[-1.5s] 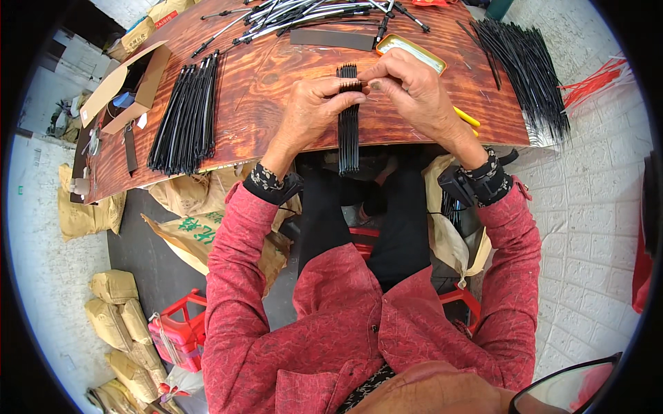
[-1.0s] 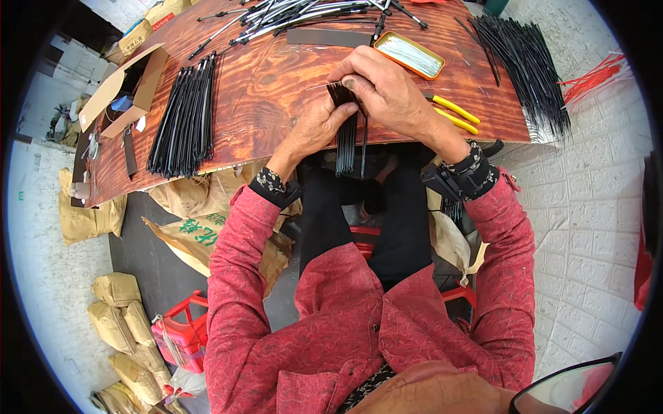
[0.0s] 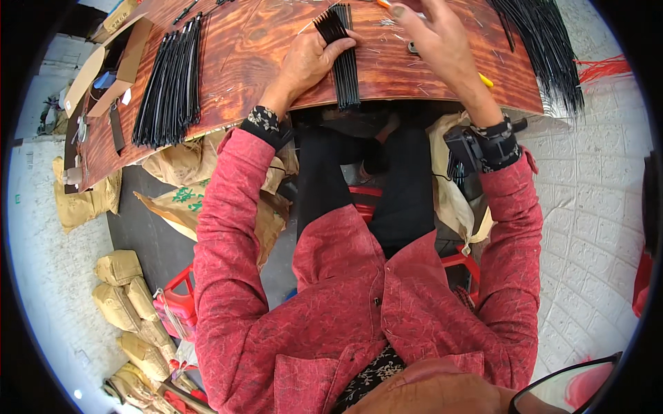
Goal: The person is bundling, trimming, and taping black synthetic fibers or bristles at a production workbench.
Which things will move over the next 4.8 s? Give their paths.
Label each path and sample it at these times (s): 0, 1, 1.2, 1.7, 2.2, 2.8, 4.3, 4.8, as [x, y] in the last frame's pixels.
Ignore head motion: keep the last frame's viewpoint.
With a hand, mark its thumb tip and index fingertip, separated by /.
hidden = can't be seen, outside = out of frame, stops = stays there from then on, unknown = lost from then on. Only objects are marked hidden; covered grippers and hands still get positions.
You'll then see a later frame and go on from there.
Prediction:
bundle of thin black rods: [343, 60] [364, 51] [371, 54] [377, 54] [373, 57] [355, 64] [411, 100] [359, 117]
left hand: [349, 42]/[352, 38] [370, 31]/[372, 31] [380, 29]/[381, 27] [380, 31]/[381, 33] [377, 39]/[376, 37] [357, 44]/[338, 51] [422, 74]/[423, 84] [354, 82]/[365, 104]
right hand: [398, 10]/outside [364, 110]/[358, 111] [373, 110]/[363, 115] [386, 117]/[375, 121] [382, 111]/[370, 113] [365, 118]/[354, 122] [420, 164]/[399, 170] [389, 227]/[355, 225]

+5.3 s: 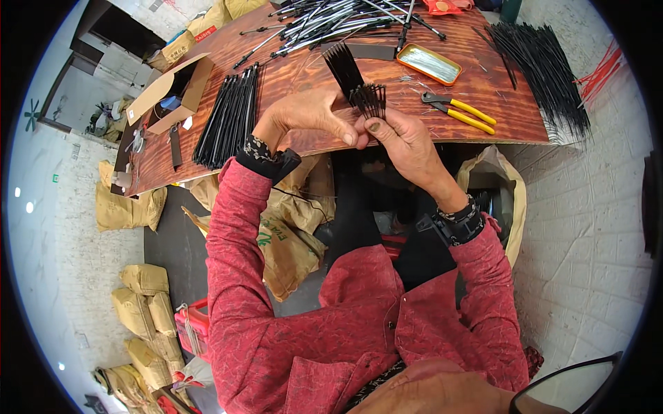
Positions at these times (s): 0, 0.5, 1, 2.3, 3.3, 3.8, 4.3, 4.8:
bundle of thin black rods: [358, 91] [366, 85] [373, 94] [379, 115] [345, 198] [343, 217] [326, 199] [357, 216]
left hand: [352, 145]/[375, 104] [363, 141]/[378, 100] [361, 150]/[372, 110] [411, 135]/[413, 127] [354, 221]/[364, 214] [342, 211]/[347, 206] [341, 207]/[353, 201] [365, 211]/[373, 197]
right hand: [371, 120]/[359, 128] [374, 109]/[362, 113] [373, 114]/[360, 115] [391, 141]/[387, 138] [368, 187]/[361, 162] [371, 185]/[371, 167] [361, 217]/[355, 198] [372, 248]/[367, 255]

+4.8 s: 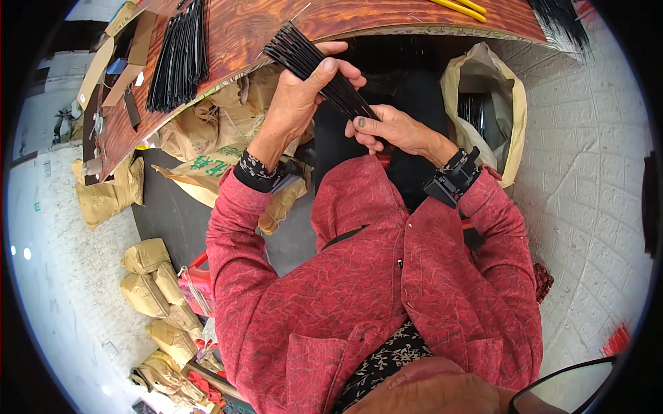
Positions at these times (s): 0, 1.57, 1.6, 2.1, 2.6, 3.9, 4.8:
bundle of thin black rods: [323, 77] [364, 4] [359, 10] [350, 3] [368, 19] [334, 8] [325, 21]
left hand: [332, 58]/[343, 47] outside outside [386, 10]/outside [381, 38]/[405, 15] [335, 32]/[356, 12] [332, 41]/[347, 18]
right hand: [356, 122]/[349, 136] [395, 11]/outside [396, 12]/outside [362, 1]/outside [353, 11]/outside [349, 29]/[334, 11] [343, 42]/[335, 32]

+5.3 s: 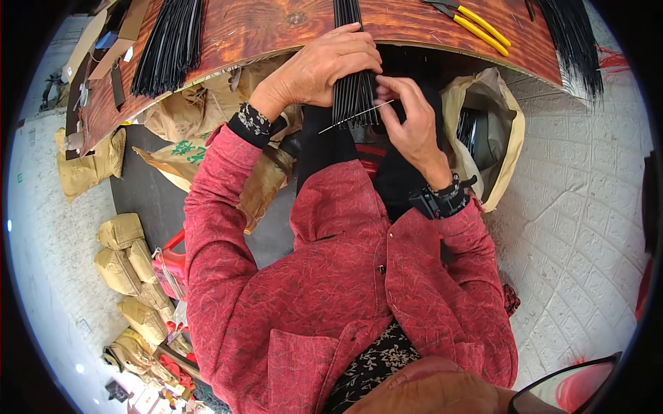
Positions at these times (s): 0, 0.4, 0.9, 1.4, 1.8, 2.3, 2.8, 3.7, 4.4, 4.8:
bundle of thin black rods: [352, 60] [348, 59] [345, 53] [342, 42] [339, 46] [334, 64] [319, 81] [320, 73] [308, 85] [287, 92]
left hand: [342, 85]/[378, 67] [347, 82]/[376, 68] [341, 82]/[375, 66] [332, 75]/[377, 56] [340, 88]/[363, 70] [335, 110]/[356, 91] [325, 125]/[335, 106] [335, 126]/[348, 100] [318, 140]/[337, 118] [302, 136]/[315, 123]
right hand: [386, 102]/[383, 80] [374, 116]/[370, 94] [366, 116]/[364, 91] [360, 114]/[365, 88] [359, 119]/[362, 91] [350, 154]/[354, 115] [367, 131]/[363, 99] [340, 157]/[316, 122] [331, 181]/[300, 142] [310, 145]/[290, 110]

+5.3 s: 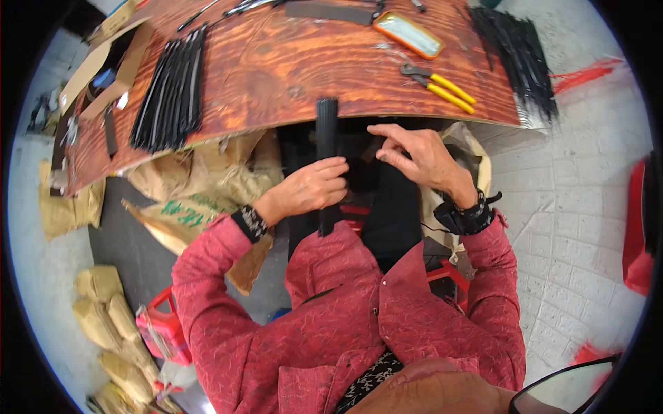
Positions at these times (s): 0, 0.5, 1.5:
bundle of thin black rods: [327, 166] [316, 149] [305, 156]
left hand: [331, 199]/[342, 192] [322, 182]/[325, 175] [307, 185]/[310, 180]
right hand: [387, 152]/[375, 129] [383, 21]/[382, 15] [356, 34]/[356, 32]

